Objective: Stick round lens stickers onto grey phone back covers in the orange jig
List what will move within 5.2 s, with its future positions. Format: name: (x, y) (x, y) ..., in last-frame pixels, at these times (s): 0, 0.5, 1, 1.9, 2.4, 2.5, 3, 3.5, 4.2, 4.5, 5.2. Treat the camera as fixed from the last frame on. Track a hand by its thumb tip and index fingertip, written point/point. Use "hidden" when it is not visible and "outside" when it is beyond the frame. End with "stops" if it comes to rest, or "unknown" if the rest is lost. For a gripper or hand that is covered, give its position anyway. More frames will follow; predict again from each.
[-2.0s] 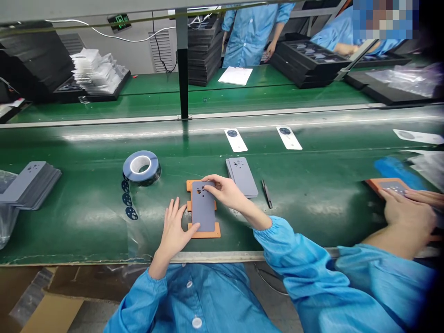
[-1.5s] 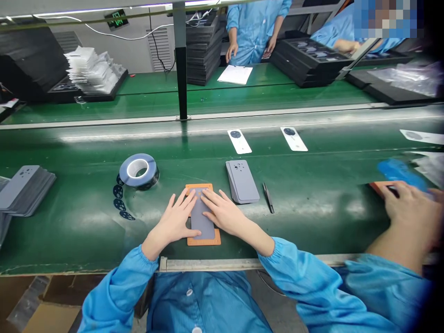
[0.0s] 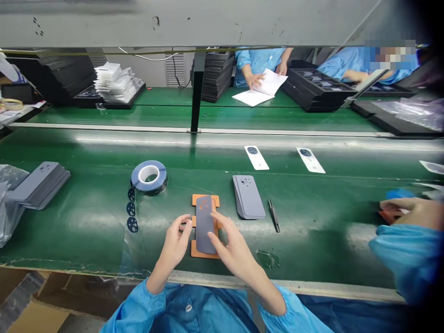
grey phone back cover with white face: (206, 225) (176, 219) (203, 159) (246, 164) stops
round black lens sticker: hidden hidden hidden (166, 222) (205, 210) stops
left hand: (189, 221)/(191, 217) (178, 217)/(179, 211) (131, 226)/(127, 219) (154, 216)/(158, 209) (157, 197)/(147, 186) (157, 199)/(148, 188) (197, 208)/(195, 209) (197, 209)/(196, 209) (198, 214)/(197, 210) (204, 221)/(209, 207) (218, 230)/(215, 213)
right hand: (212, 233)/(209, 216) (194, 229)/(191, 214) (205, 159)/(208, 159) (174, 218)/(171, 220) (210, 211)/(210, 205) (210, 210)/(210, 203) (210, 209)/(210, 204) (212, 208)/(214, 205) (226, 200)/(224, 197) (239, 187)/(237, 183) (244, 182)/(244, 173)

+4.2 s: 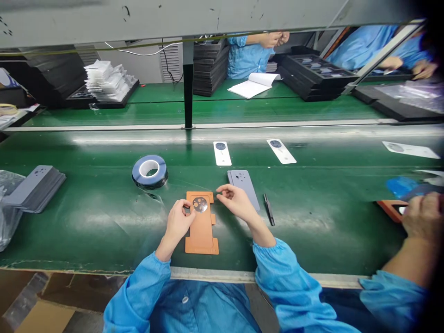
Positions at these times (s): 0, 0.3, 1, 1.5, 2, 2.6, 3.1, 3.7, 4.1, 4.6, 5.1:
grey phone back cover with white face: (244, 186) (244, 186) (243, 190) (243, 190) (216, 215) (200, 220) (199, 222) (200, 223) (201, 223) (201, 222) (194, 224)
left hand: (192, 211)/(191, 207) (197, 217)/(202, 204) (211, 226)/(209, 210) (223, 229)/(215, 213) (183, 224)/(179, 208) (194, 230)/(186, 208) (196, 234)/(190, 204) (196, 236)/(198, 209) (199, 236)/(200, 212) (199, 236)/(199, 213) (185, 220)/(185, 212)
right hand: (219, 195)/(217, 193) (231, 182)/(230, 178) (238, 177)/(238, 168) (239, 176)/(239, 167) (219, 191)/(216, 182) (204, 200)/(201, 194) (205, 207)/(198, 198) (203, 210)/(198, 197) (207, 219)/(197, 209) (207, 219)/(199, 209) (204, 232)/(199, 218)

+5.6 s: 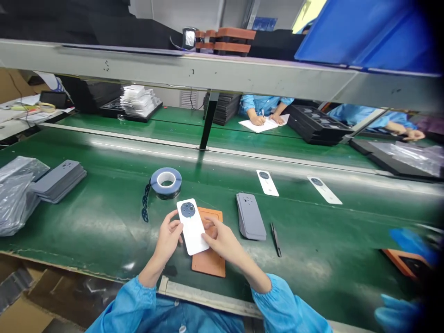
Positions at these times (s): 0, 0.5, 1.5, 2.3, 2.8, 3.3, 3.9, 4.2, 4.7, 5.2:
grey phone back cover with white face: (192, 226) (212, 173) (226, 176) stops
round black lens sticker: hidden hidden (160, 223) (209, 223) stops
left hand: (186, 222)/(180, 211) (145, 217)/(135, 208) (157, 232)/(159, 214) (200, 222)/(198, 222) (201, 222)/(199, 223) (201, 223)/(198, 223) (200, 223)/(197, 222) (200, 223)/(196, 222) (197, 223)/(194, 221) (193, 229)/(190, 229)
right hand: (204, 236)/(202, 222) (217, 176)/(219, 176) (166, 217)/(164, 218) (213, 223)/(216, 219) (214, 222)/(216, 220) (214, 222)/(216, 220) (214, 221)/(217, 221) (215, 221)/(223, 222) (229, 218)/(229, 214) (251, 196)/(253, 190)

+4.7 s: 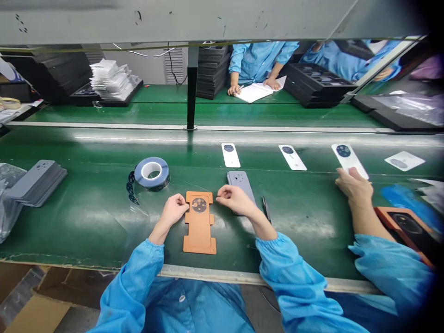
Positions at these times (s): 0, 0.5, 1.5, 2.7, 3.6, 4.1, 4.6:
grey phone back cover with white face: (241, 188) (246, 188) (200, 221) (198, 221) (194, 158) (209, 153) (209, 153)
blue roll of lens stickers: (152, 173) (152, 173) (152, 173) (152, 173) (152, 173) (152, 175) (156, 181)
left hand: (187, 207)/(184, 206) (182, 215)/(180, 215) (192, 235)/(190, 205) (183, 222)/(184, 213) (133, 220)/(128, 210) (143, 223)/(143, 208) (157, 242)/(157, 210)
right hand: (219, 199)/(219, 195) (240, 173)/(242, 167) (204, 210)/(197, 195) (203, 229)/(199, 216) (198, 165)/(198, 162) (186, 174)/(186, 173) (161, 214)/(160, 212)

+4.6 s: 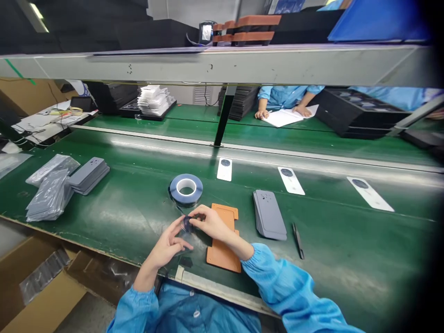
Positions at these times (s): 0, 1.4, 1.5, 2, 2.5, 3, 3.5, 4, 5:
grey phone back cover with white face: (270, 215) (270, 215) (270, 215) (270, 215) (270, 215) (270, 215) (270, 215) (270, 215) (280, 207)
round black lens sticker: (187, 223) (227, 217) (228, 217) (228, 217) (228, 218) (228, 216) (228, 217) stops
blue roll of lens stickers: (186, 189) (188, 178) stops
left hand: (185, 246)/(186, 216) (217, 217)/(214, 217) (217, 217)/(214, 217) (218, 215)/(213, 217) (217, 217)/(214, 218) (218, 218)/(214, 218) (217, 218)/(213, 218) (218, 218)/(213, 218) (208, 227)/(205, 229)
right hand: (190, 221)/(189, 218) (232, 219)/(231, 217) (231, 219)/(231, 217) (233, 219)/(233, 217) (232, 219)/(233, 218) (236, 221)/(237, 219) (232, 222)/(236, 222) (233, 221)/(238, 221) (278, 193)/(282, 185)

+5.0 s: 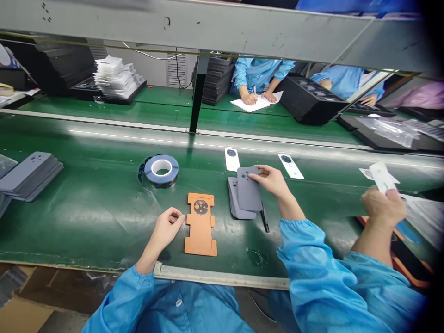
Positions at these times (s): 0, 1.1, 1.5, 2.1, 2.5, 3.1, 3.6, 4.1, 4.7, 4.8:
grey phone back cover with white face: (249, 189) (203, 221) (201, 223) (200, 223) (201, 222) (183, 219) (201, 160) (204, 155) stops
left hand: (184, 217)/(181, 219) (192, 228)/(191, 214) (193, 228)/(192, 203) (194, 229)/(199, 209) (192, 226)/(193, 213) (179, 215)/(176, 206) (152, 211)/(143, 199) (152, 233)/(156, 204) (161, 227)/(162, 205) (159, 214)/(162, 204)
right hand: (248, 176)/(251, 168) (206, 209)/(208, 199) (207, 211)/(205, 197) (209, 213)/(200, 205) (210, 224)/(206, 214) (192, 236)/(190, 216) (204, 165)/(205, 162) (180, 186)/(178, 184) (161, 212)/(157, 205) (162, 210)/(159, 205)

